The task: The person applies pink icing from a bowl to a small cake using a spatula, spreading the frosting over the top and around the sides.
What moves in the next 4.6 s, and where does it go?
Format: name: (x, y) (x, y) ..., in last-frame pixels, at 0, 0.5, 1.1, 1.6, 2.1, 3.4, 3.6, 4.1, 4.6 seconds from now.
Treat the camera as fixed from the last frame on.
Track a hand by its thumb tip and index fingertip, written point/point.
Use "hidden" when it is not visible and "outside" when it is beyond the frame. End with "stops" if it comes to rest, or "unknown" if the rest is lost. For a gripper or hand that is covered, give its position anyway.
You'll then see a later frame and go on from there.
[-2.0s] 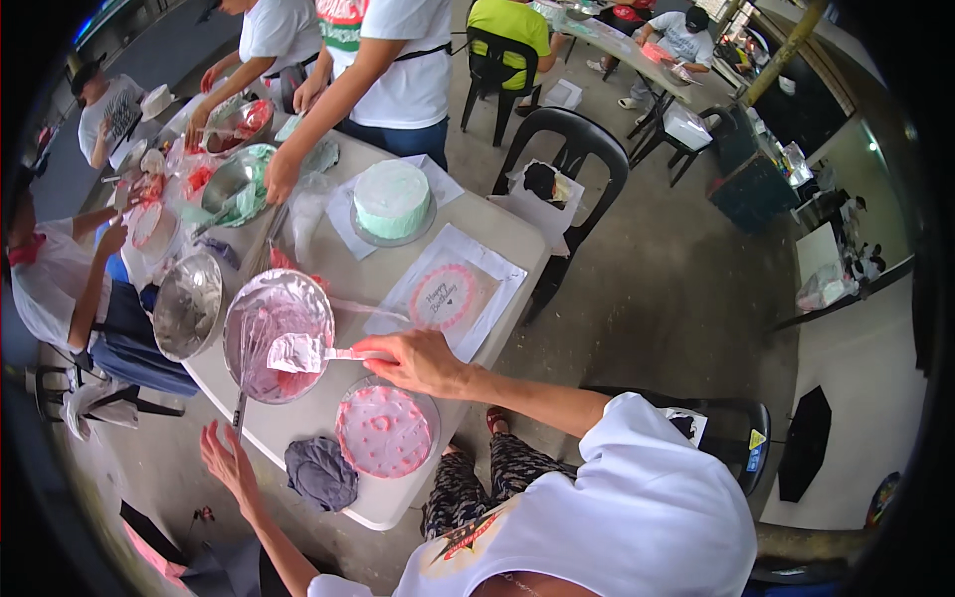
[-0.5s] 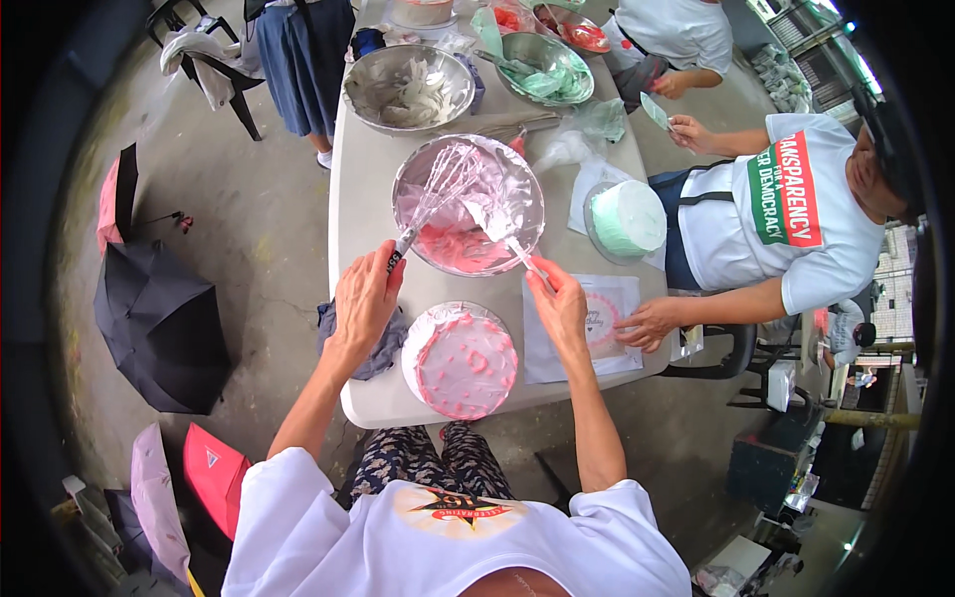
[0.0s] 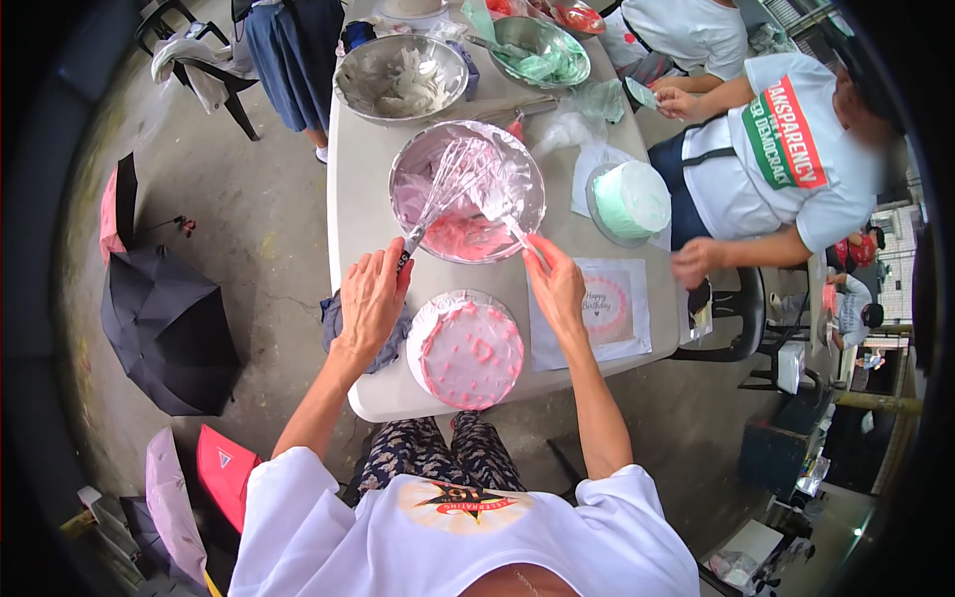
icing-covered spatula: (507, 221) (511, 214) (526, 262) (527, 304) (524, 301) (551, 354) (519, 368) (503, 379) (502, 384)
left hand: (410, 265)/(402, 241) (410, 263)/(410, 237) (394, 231)/(388, 205) (359, 314)/(347, 286) (378, 315)/(375, 286) (357, 328)/(372, 327) (351, 326)/(372, 330) (343, 320)/(358, 322) (347, 321)/(365, 323)
right hand: (528, 252)/(532, 238) (530, 247)/(533, 235) (562, 320)/(564, 301) (555, 373)/(560, 353) (525, 378)/(519, 366) (550, 407)/(549, 396) (524, 417)/(527, 405) (504, 426)/(510, 411) (504, 438)/(506, 419)

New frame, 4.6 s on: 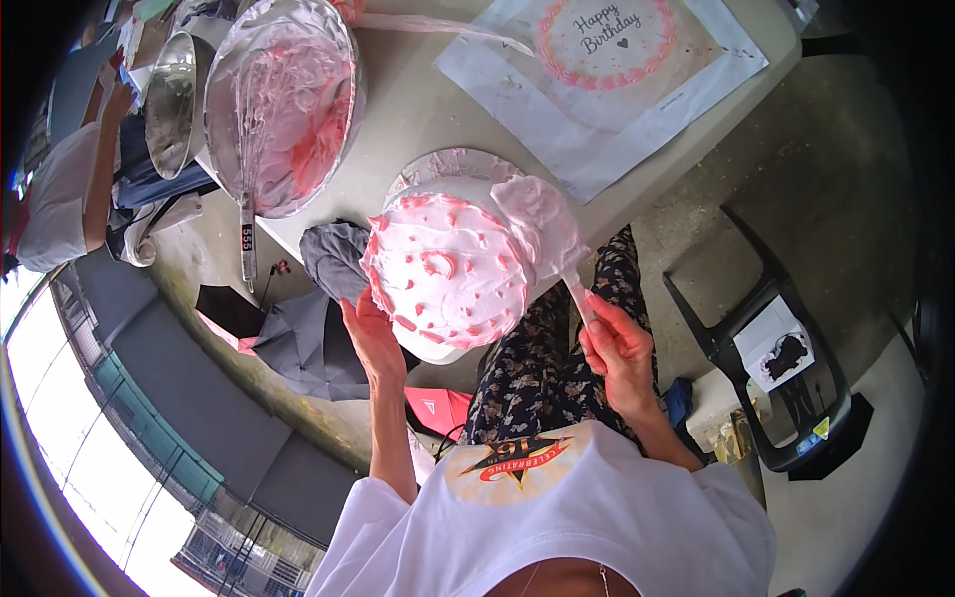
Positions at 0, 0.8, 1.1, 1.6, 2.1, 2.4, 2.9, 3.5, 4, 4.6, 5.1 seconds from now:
icing-covered spatula: (555, 245) (561, 238) (524, 96) (314, 58) (286, 73) (290, 77) (284, 61) (243, 31) (318, 45) (341, 18) (303, 13)
metal whisk: (249, 167) (249, 167) (249, 167) (251, 165) (239, 170) (236, 180) (236, 166) (236, 156) (246, 146) (261, 173) (261, 173)
left hand: (342, 303)/(374, 275) (347, 299)/(385, 276) (331, 315)/(325, 300) (278, 214)/(254, 194) (272, 227)/(258, 208) (274, 236)/(258, 216) (293, 229)/(256, 211) (277, 208)/(251, 192) (272, 202)/(253, 190) (236, 165)/(252, 152) (270, 187)/(273, 171)
right hand: (591, 328)/(586, 295) (598, 315)/(593, 285) (610, 194)/(601, 150) (411, 49)/(385, 27) (358, 49)/(337, 31) (354, 55)/(339, 37) (326, 48)/(314, 36) outside (388, 33)/(385, 14) (386, 20)/(402, 12) outside

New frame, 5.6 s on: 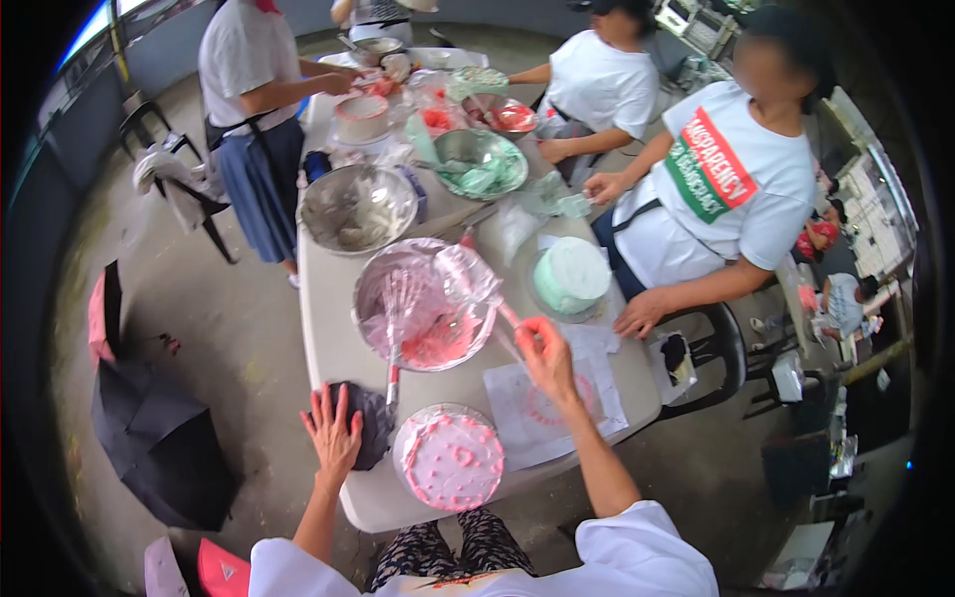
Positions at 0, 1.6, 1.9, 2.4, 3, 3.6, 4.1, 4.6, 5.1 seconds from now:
icing-covered spatula: (480, 287) (557, 408) (540, 447) (553, 420) (531, 448) (534, 462) (533, 455) (528, 450) (515, 415)
left hand: (357, 418)/(343, 390) (345, 442)/(336, 426) (360, 420)/(366, 416) (372, 403)/(382, 412) (341, 380)/(347, 377) (377, 393)/(396, 405) (390, 389)/(399, 408) (397, 390)/(395, 416) (379, 410)/(373, 431)
right hand: (518, 332)/(521, 331) (559, 461)/(554, 456) (536, 491)/(529, 487) (544, 465)/(534, 462) (532, 491)/(523, 486) (518, 503)/(508, 498) (520, 497)/(512, 492) (517, 491)/(510, 489) (517, 463)/(508, 460)

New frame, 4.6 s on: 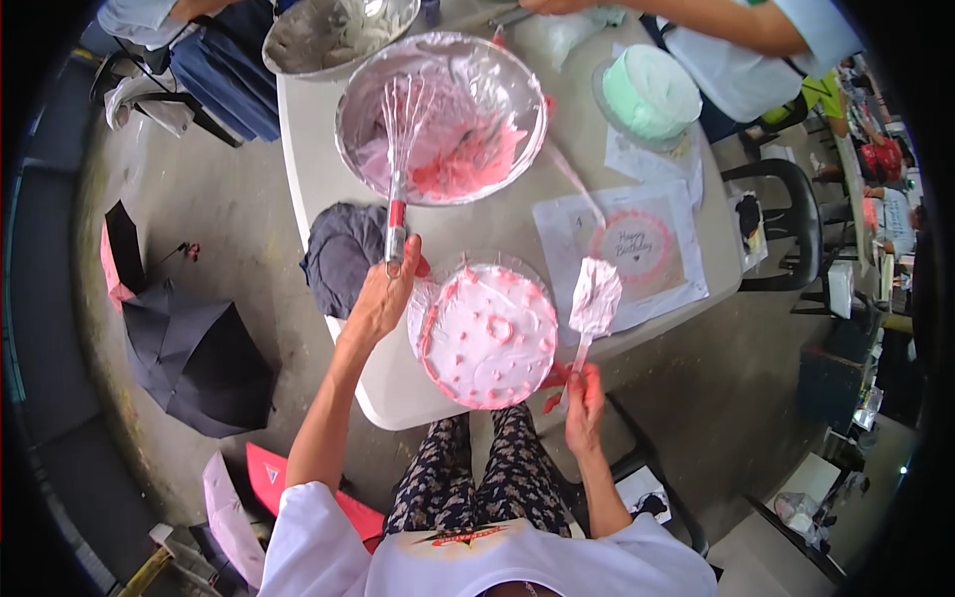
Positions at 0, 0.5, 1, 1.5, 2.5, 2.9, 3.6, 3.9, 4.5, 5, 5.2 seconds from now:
icing-covered spatula: (591, 316) (576, 269) (553, 283) (535, 339) (532, 324) (556, 288) (505, 138) (518, 125) (511, 108) (492, 110) (484, 113)
metal whisk: (398, 164) (398, 164) (398, 164) (398, 164) (398, 164) (398, 164) (398, 142) (382, 133) (382, 132) (385, 140) (387, 140)
left hand: (411, 238)/(417, 273) (388, 269)/(388, 297) (315, 271)/(322, 251) (294, 383)/(310, 352) (297, 380)/(321, 355) (286, 351)/(290, 322) (392, 200)/(393, 200) (359, 196)/(370, 200) (348, 227)/(359, 214) (359, 246)/(356, 225) (375, 255)/(360, 222)
right hand: (574, 373)/(565, 368) (578, 336)/(565, 330) (585, 353)/(575, 348) (561, 399)/(565, 378) (571, 379)/(569, 357) (617, 356)/(614, 330) (566, 177)/(564, 158) (576, 169)/(575, 152) (580, 151)/(576, 131) (556, 145)/(550, 128) (543, 143)/(536, 125)

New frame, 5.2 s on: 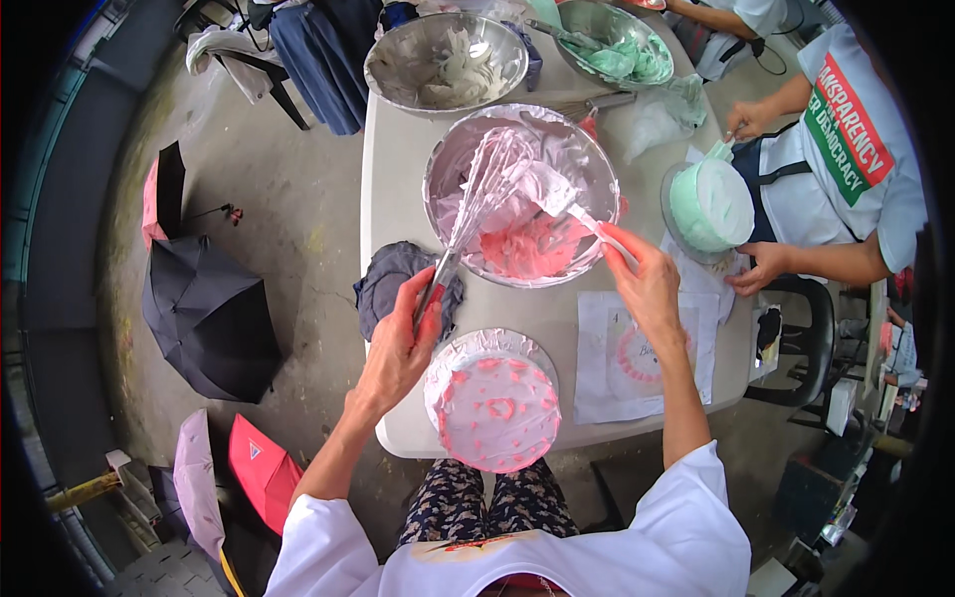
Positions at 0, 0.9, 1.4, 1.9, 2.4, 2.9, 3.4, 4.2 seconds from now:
icing-covered spatula: (566, 203) (579, 198) (621, 166) (585, 182) (600, 135) (594, 193) (684, 234) (576, 421)
left hand: (437, 309)/(430, 273) (435, 303)/(436, 260) (424, 272)/(433, 234) (398, 249)/(368, 205) (382, 296)/(370, 271) (414, 305)/(403, 276) (396, 297)/(386, 277) (408, 294)/(423, 302)
right hand: (609, 246)/(607, 227) (630, 238)/(626, 220) (669, 233)/(668, 207) (639, 241)/(624, 209) (644, 238)/(635, 197) (633, 261)/(628, 228) (666, 343)/(664, 322) (546, 464)/(542, 452)

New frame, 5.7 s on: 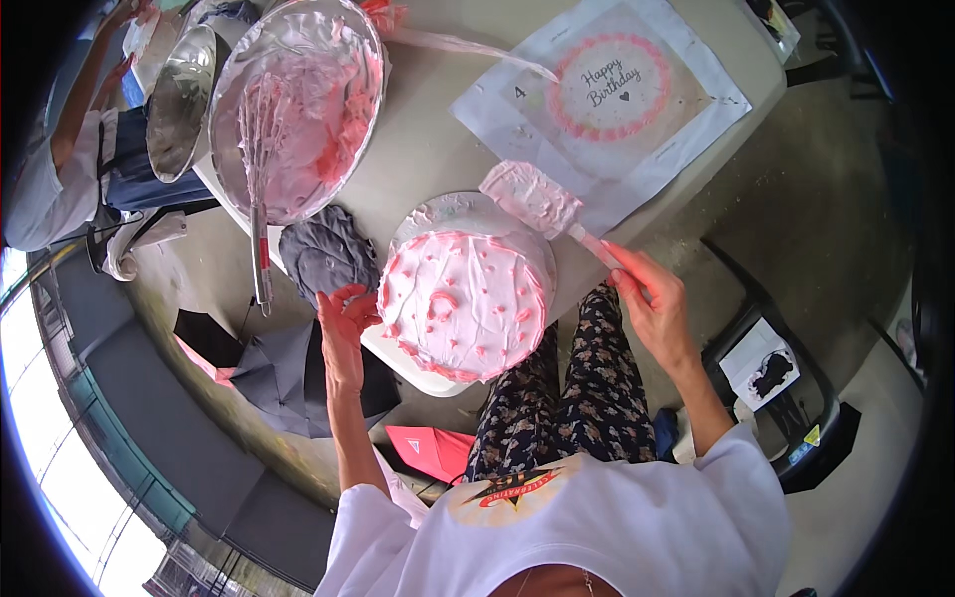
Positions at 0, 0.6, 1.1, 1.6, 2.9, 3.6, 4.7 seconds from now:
icing-covered spatula: (552, 215) (545, 227) (412, 99) (322, 88) (263, 12) (517, 68) (541, 239)
metal whisk: (258, 191) (258, 191) (258, 191) (253, 167) (247, 154) (261, 185) (261, 185)
left hand: (316, 294)/(362, 289) (318, 295)/(365, 288) (246, 300)/(275, 272) (289, 218)/(280, 206) (288, 224)/(250, 206) (338, 286)/(320, 265) (347, 356)/(325, 315)
right hand: (619, 271)/(608, 247) (621, 282)/(607, 256) (519, 145)/(498, 104) (383, 74)/(378, 58) (355, 9)/(330, 1) (624, 187)/(615, 150) (621, 287)/(608, 259)

